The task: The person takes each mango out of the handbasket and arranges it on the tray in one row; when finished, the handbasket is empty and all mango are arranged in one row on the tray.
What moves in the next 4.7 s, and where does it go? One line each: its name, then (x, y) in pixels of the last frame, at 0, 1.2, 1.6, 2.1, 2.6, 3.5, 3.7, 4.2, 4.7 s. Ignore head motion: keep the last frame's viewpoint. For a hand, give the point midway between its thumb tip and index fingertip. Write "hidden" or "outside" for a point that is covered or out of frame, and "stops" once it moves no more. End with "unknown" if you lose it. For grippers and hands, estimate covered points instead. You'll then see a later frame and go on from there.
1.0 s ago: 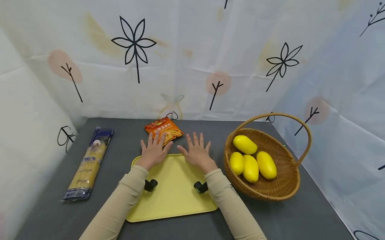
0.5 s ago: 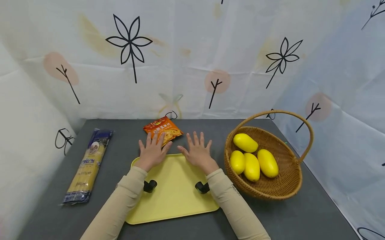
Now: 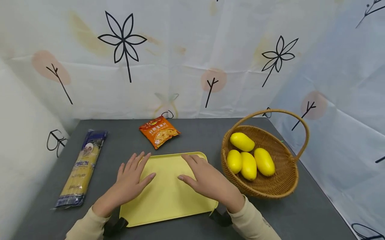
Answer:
yellow mango: (264, 162) (264, 162) (264, 161) (264, 161) (264, 162) (265, 160) (266, 158) (265, 153) (254, 154)
left hand: (151, 164) (136, 180) stops
right hand: (179, 166) (255, 146) (258, 154) (258, 157) (258, 157) (259, 156) (261, 154) (260, 150) (250, 150)

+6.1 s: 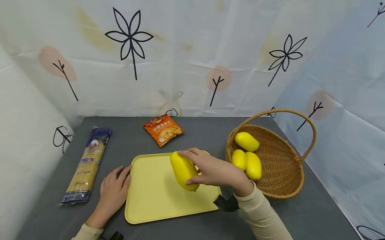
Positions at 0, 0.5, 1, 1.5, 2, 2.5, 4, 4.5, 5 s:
yellow mango: (184, 171) (158, 176) (145, 175) (147, 175) (148, 173) (142, 172) stops
right hand: (181, 168) (155, 170) (147, 168) (148, 171) (150, 173) (145, 173) (228, 158) (242, 138) (239, 139)

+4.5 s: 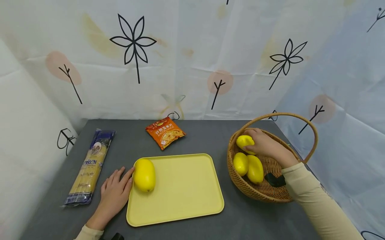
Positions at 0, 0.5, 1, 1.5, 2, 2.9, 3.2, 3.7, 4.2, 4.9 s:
yellow mango: (247, 143) (246, 143) (248, 144) (256, 146) (258, 146) (238, 158) (211, 166) (182, 171) (177, 172) (170, 173)
right hand: (243, 141) (241, 141) (244, 142) (254, 143) (258, 144) (243, 160) (213, 168) (181, 170) (175, 177) (172, 181)

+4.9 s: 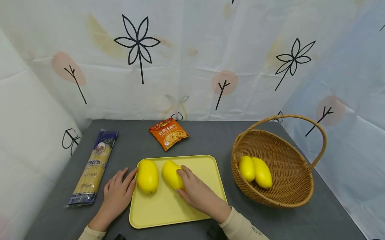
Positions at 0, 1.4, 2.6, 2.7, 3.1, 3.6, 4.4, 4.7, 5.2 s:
right hand: (175, 182) (169, 178) (239, 160) (247, 160) (264, 167) (262, 172) (262, 175) stops

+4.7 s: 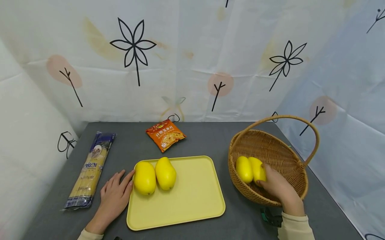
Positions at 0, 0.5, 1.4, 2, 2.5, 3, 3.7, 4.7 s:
yellow mango: (258, 170) (258, 170) (263, 174) (269, 175) (264, 167) (236, 155) (197, 168) (187, 171)
right hand: (260, 174) (259, 174) (264, 176) (271, 177) (268, 172) (245, 167) (201, 174) (188, 176)

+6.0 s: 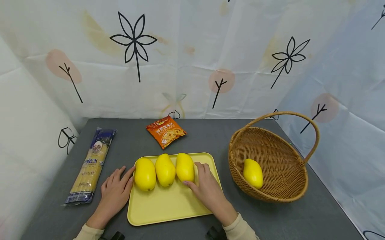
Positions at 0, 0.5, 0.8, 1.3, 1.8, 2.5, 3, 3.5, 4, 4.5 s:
yellow mango: (253, 173) (253, 173) (253, 173) (253, 172) (253, 172) (252, 171) (253, 169) (257, 161) (257, 157) (236, 163)
right hand: (188, 174) (209, 172) (235, 169) (255, 172) (256, 174) (254, 174) (254, 170) (257, 163) (256, 160) (236, 166)

